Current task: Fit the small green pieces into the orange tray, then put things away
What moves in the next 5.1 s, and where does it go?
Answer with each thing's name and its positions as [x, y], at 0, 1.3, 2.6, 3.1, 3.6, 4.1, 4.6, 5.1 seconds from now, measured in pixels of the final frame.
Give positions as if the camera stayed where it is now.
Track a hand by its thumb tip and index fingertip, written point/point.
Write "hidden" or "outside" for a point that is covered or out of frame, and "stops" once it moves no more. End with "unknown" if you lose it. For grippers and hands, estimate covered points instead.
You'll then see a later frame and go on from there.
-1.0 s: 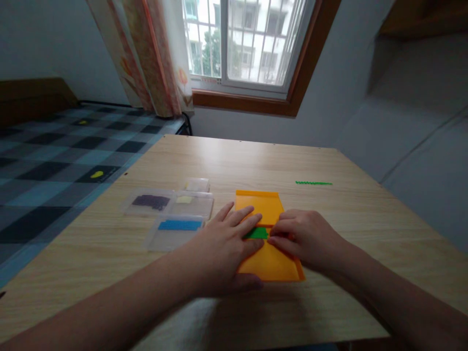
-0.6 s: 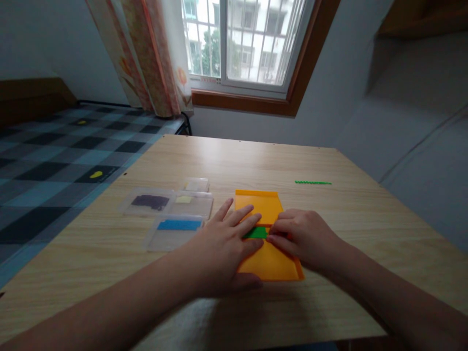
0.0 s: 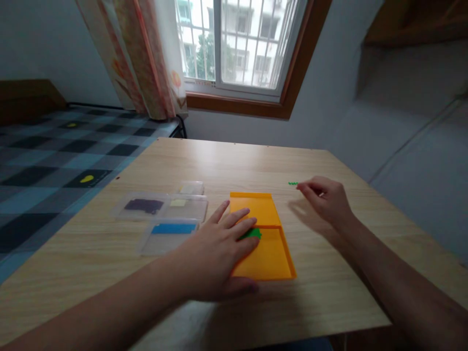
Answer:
left hand: [260, 289]/[261, 245] [245, 239]/[246, 231] [236, 223]/[237, 232] [238, 221]/[237, 231] [238, 221]/[237, 230] [249, 252]/[253, 226] [260, 280]/[251, 230] [260, 279]/[252, 228]
right hand: [298, 186]/[299, 195] [336, 179]/[331, 169] [296, 183]/[292, 178] [290, 188]/[286, 186] [290, 189]/[290, 190] [272, 238]/[271, 243] [268, 241]/[268, 247] [266, 239]/[268, 246]

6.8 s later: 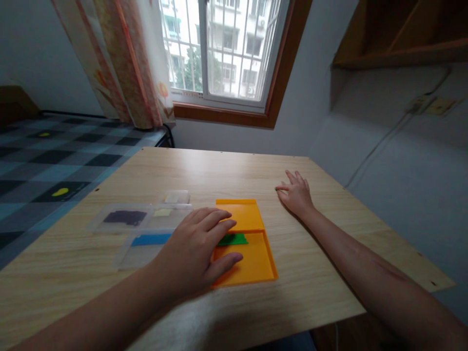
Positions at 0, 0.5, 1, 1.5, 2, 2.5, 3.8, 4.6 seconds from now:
small green piece: hidden hidden [256, 243] [253, 243] [247, 239] stops
left hand: [238, 253]/[237, 228] [238, 255]/[236, 227] [242, 277]/[240, 231] [241, 280]/[239, 232] [240, 280]/[239, 236] stops
right hand: [279, 191]/[275, 189] [277, 192]/[276, 193] [263, 242]/[260, 249] [259, 243]/[259, 249] [255, 243]/[252, 248] stops

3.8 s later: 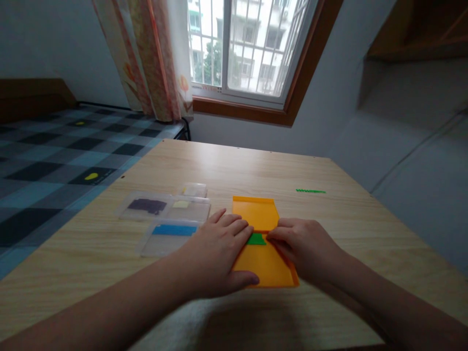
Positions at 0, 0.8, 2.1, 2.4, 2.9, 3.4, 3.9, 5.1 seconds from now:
right hand: [274, 240]/[269, 247] [271, 240]/[267, 246] [305, 190]/[298, 189] [305, 191]/[299, 187] [297, 195]/[293, 191] [297, 196]/[295, 197] [278, 239]/[274, 244] [277, 240]/[265, 243]

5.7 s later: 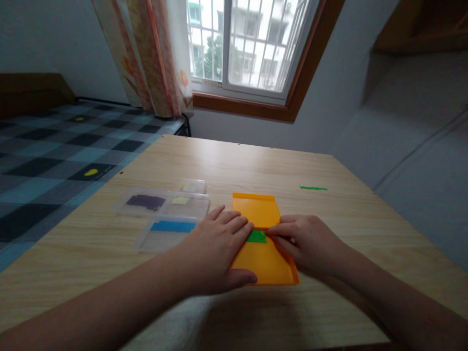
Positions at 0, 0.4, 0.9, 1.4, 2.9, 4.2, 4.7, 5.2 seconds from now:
left hand: [257, 280]/[255, 230] [257, 281]/[255, 231] [258, 281]/[255, 231] [258, 280]/[255, 231] [269, 287]/[270, 246] [268, 284]/[269, 245] [267, 285]/[268, 248] [264, 283]/[267, 248]
right hand: [276, 237]/[265, 240] [273, 235]/[269, 240] [279, 235]/[271, 240] [279, 240]/[266, 242] [276, 237]/[268, 243] [276, 238]/[267, 243] [279, 236]/[269, 242] [322, 179]/[312, 173]

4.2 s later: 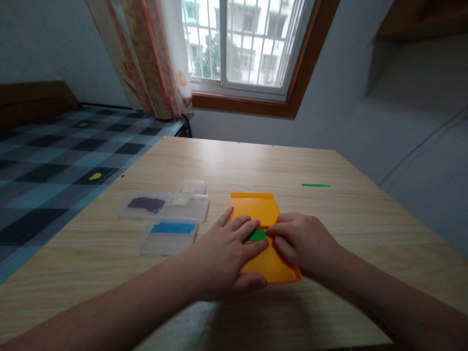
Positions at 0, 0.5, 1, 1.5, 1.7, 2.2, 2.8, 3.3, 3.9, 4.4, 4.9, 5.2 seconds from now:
small green piece: hidden hidden hidden hidden hidden [298, 192] [270, 253] [275, 258] [271, 234] [268, 233] stops
left hand: [269, 284]/[270, 245] [268, 285]/[269, 248] [264, 283]/[268, 248] [260, 276]/[264, 239] [260, 272]/[266, 233] [256, 260]/[261, 227] [258, 295]/[261, 232] [256, 296]/[262, 233] stops
right hand: [277, 237]/[268, 242] [280, 235]/[269, 241] [324, 176]/[314, 170] [306, 185]/[301, 181] [301, 186]/[298, 186] [301, 190]/[298, 194] [277, 256]/[273, 266] [282, 261]/[281, 270] [277, 237]/[282, 246] [275, 238]/[277, 246] stops

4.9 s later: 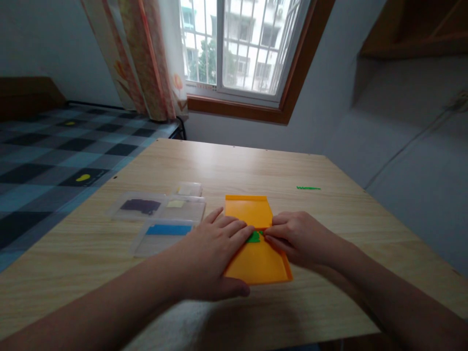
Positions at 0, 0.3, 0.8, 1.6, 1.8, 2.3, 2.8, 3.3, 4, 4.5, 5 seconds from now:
small green piece: hidden hidden hidden hidden hidden hidden hidden [286, 199] [269, 253] [269, 250] [264, 242]
right hand: [268, 239]/[269, 246] [267, 238]/[268, 246] [264, 237]/[267, 244] [265, 232]/[268, 244] [290, 196]/[287, 202] [305, 186]/[299, 182] [295, 191]/[293, 190] [289, 199]/[286, 203] [277, 249]/[271, 260] [274, 249]/[275, 257] [271, 242]/[268, 247]

